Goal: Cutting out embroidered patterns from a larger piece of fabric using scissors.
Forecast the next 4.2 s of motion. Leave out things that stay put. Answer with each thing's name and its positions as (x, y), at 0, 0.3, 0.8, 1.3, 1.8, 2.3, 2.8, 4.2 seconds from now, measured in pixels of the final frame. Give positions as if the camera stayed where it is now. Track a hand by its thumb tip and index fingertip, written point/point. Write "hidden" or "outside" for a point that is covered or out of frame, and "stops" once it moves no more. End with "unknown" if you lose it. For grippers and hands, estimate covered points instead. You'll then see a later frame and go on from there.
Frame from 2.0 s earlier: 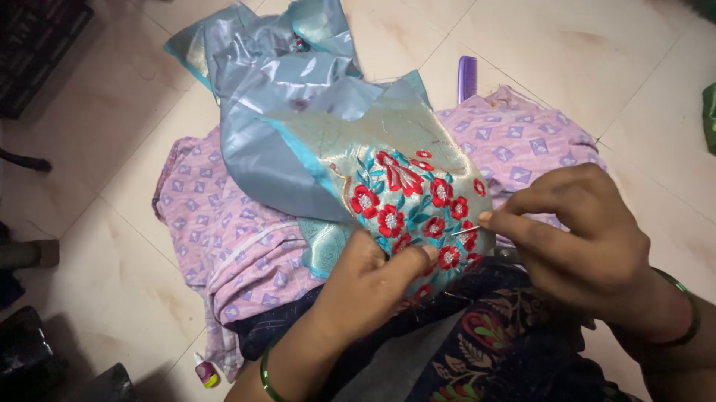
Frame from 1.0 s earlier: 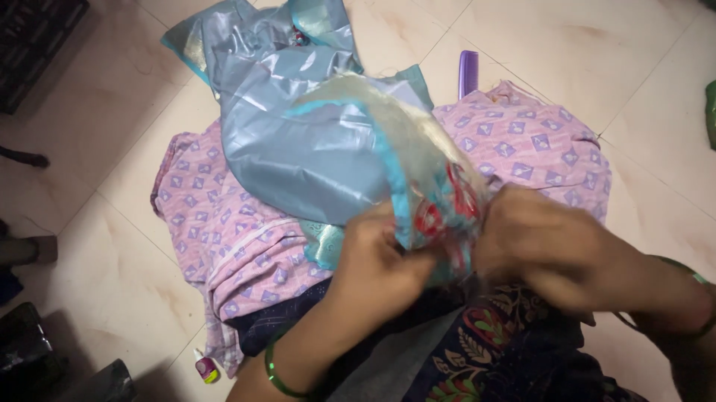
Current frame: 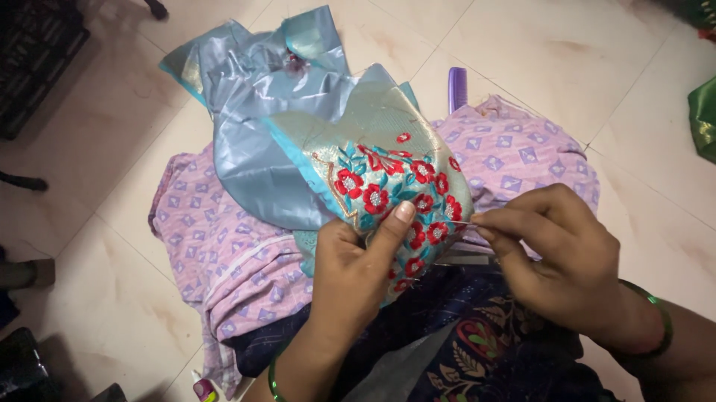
blue satin fabric with red flower embroidery: (338, 147) (341, 153) (356, 167) (354, 163) stops
thin metal needle: (461, 222) (458, 222) (467, 219) (477, 217) (479, 223) (478, 222) (478, 223) (470, 229)
left hand: (404, 211)/(419, 210) (408, 214)/(424, 206) (456, 251)/(447, 224) (439, 253)/(437, 224) (437, 250)/(430, 219) (431, 246)/(429, 225) stops
right hand: (486, 228)/(485, 215) (477, 231)/(477, 215) (548, 161)/(557, 169) (515, 219)/(502, 205) (515, 225)/(503, 212) (515, 223)/(501, 212) (514, 223)/(504, 212) (498, 227)/(495, 218)

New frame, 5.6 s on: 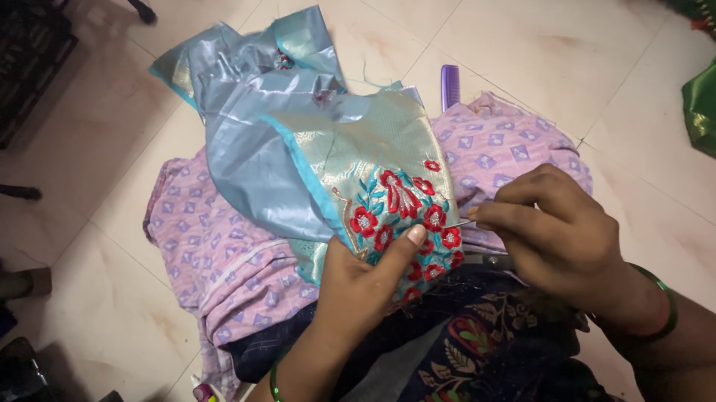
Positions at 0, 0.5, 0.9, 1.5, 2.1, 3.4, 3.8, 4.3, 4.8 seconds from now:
thin metal needle: (460, 223) (459, 226) (458, 227) (453, 218) (448, 222) (444, 213) (445, 214) hidden hidden
left hand: (416, 233)/(423, 220) (425, 237)/(431, 224) (407, 223)/(409, 209) (415, 230)/(423, 219) (415, 231)/(422, 221) (407, 224)/(409, 215) (404, 227)/(403, 213) (434, 244)/(430, 223) (419, 233)/(422, 217)
right hand: (496, 221)/(478, 209) (491, 241)/(470, 232) (486, 237)/(468, 223) (477, 224)/(470, 209) (478, 226)/(469, 211) (458, 223)/(458, 210) (458, 223)/(459, 210) (469, 191)/(478, 203) (462, 234)/(468, 220)

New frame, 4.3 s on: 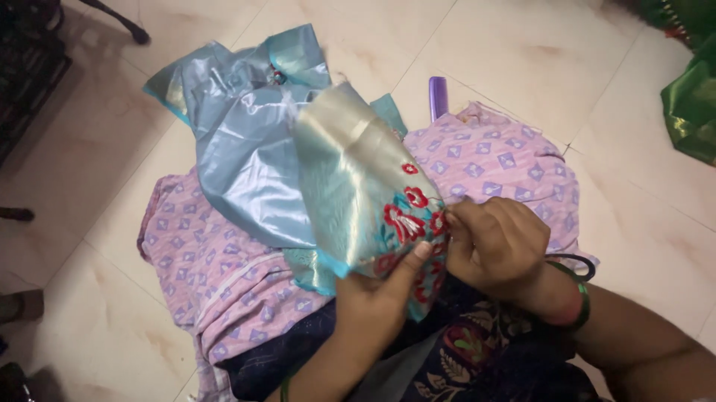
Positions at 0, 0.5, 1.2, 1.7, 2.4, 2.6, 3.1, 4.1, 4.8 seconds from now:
left hand: (425, 253)/(420, 233) (410, 243)/(412, 227) (408, 244)/(408, 225) (410, 245)/(413, 231) (396, 244)/(402, 229) (400, 246)/(409, 241) (401, 248)/(409, 242) (442, 278)/(442, 258) (376, 239)/(386, 220)
right hand: (457, 201)/(465, 212) (451, 242)/(456, 229) (446, 246)/(455, 234) (446, 243)/(456, 234) (473, 234)/(477, 222) (449, 250)/(453, 237) (446, 251)/(452, 243) (502, 169)/(509, 181) (448, 258)/(454, 248)

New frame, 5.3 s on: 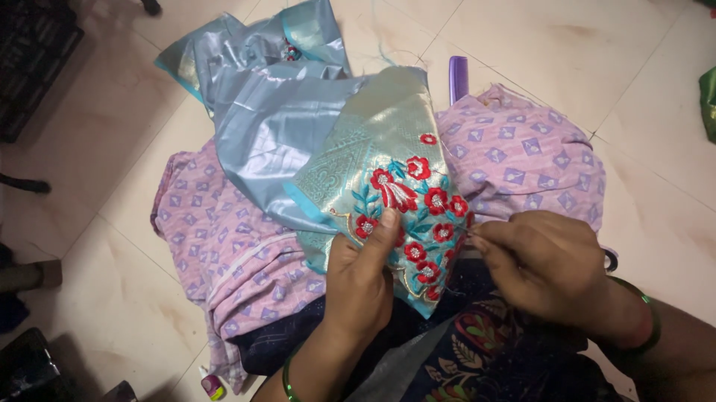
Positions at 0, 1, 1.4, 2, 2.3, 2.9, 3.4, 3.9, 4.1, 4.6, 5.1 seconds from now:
blue satin fabric with red flower embroidery: (347, 159) (355, 158) (353, 141) (350, 150) (344, 153) (348, 148) (357, 166) (351, 156) (350, 152) (352, 149) (356, 153)
thin metal needle: (464, 230) hidden hidden (486, 218) (474, 218) (450, 218) hidden hidden hidden hidden hidden
left hand: (385, 216)/(405, 213) (440, 232)/(434, 216) (406, 183)/(410, 179) (408, 193)/(418, 185) (392, 194)/(407, 179) (412, 216)/(418, 249) (448, 249)/(459, 235) (404, 221)/(419, 205) (428, 233)/(426, 208) (417, 228)/(422, 204) (427, 237)/(432, 213)
right hand: (477, 240)/(483, 233) (476, 265)/(459, 250) (474, 255)/(455, 247) (519, 226)/(522, 209) (555, 231)/(543, 200) (480, 236)/(472, 219) (564, 139)/(572, 135) (482, 248)/(487, 235) (480, 238)/(484, 226) (485, 233)/(490, 224) (481, 230)/(487, 221)

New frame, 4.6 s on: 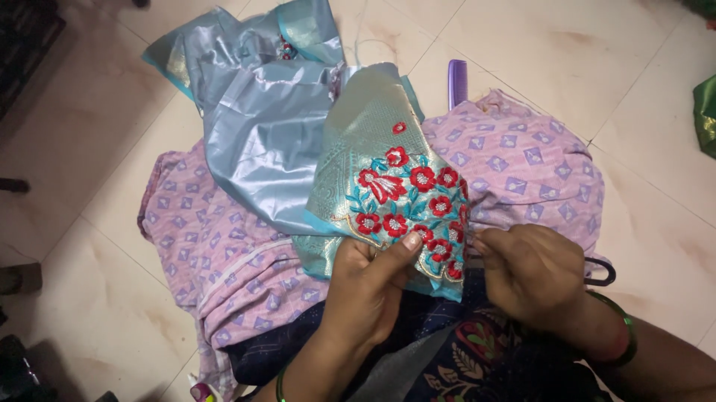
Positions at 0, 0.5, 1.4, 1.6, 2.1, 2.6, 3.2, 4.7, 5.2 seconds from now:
blue satin fabric with red flower embroidery: (345, 154) (349, 159) (342, 180) (341, 171) (339, 169) (340, 169) (355, 157) (333, 149) (333, 149)
thin metal needle: hidden hidden hidden hidden (460, 235) (454, 243) hidden (446, 243) (445, 241)
left hand: (412, 237)/(416, 212) (422, 246)/(426, 221) (451, 268)/(452, 243) (430, 258)/(429, 235) (415, 244)/(422, 229) (416, 245)/(419, 228) (413, 234)/(401, 253) (395, 217)/(398, 247) (401, 219)/(407, 243)
right hand: (480, 240)/(486, 232) (475, 238)/(483, 230) (600, 136)/(605, 141) (561, 172)/(559, 168) (506, 245)/(479, 226) (500, 248)/(475, 228) (477, 292)/(464, 291) (465, 257)/(465, 245) (464, 255)/(461, 241)

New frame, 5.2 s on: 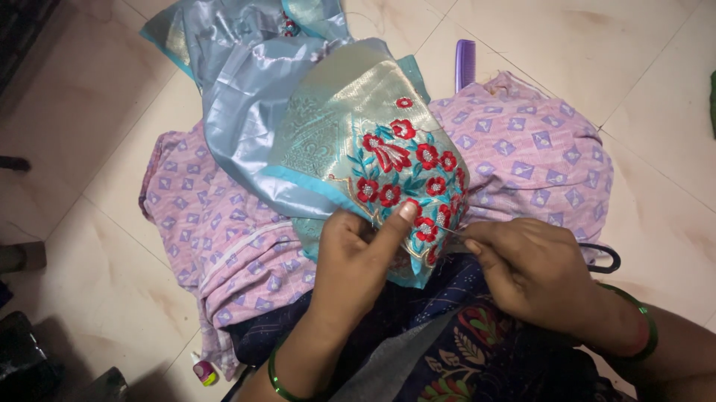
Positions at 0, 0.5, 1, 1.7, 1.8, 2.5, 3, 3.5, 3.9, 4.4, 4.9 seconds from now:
blue satin fabric with red flower embroidery: (338, 134) (342, 137) (347, 142) (342, 133) (342, 133) (349, 133) (366, 142) (350, 113) (351, 123) (357, 124) (354, 134)
thin metal needle: (452, 231) (453, 231) (454, 232) (455, 233) (455, 235) (453, 244) (447, 243) (441, 242) (436, 241) (447, 216) (455, 219)
left hand: (407, 208)/(412, 233) (433, 246)/(427, 219) (425, 250)/(420, 225) (414, 231)/(419, 213) (415, 232)/(418, 215) (420, 235)/(426, 220) (434, 236)/(441, 223) (394, 189)/(396, 189) (397, 205)/(411, 203) (387, 206)/(401, 233) (391, 211)/(411, 212)
right hand: (471, 246)/(469, 231) (471, 243)/(469, 229) (551, 184)/(543, 177) (503, 246)/(479, 227) (502, 246)/(480, 225) (499, 252)/(478, 237) (492, 270)/(464, 257) (464, 267)/(441, 262) (485, 242)/(469, 234) (475, 232)/(469, 216) (477, 231)/(469, 215)

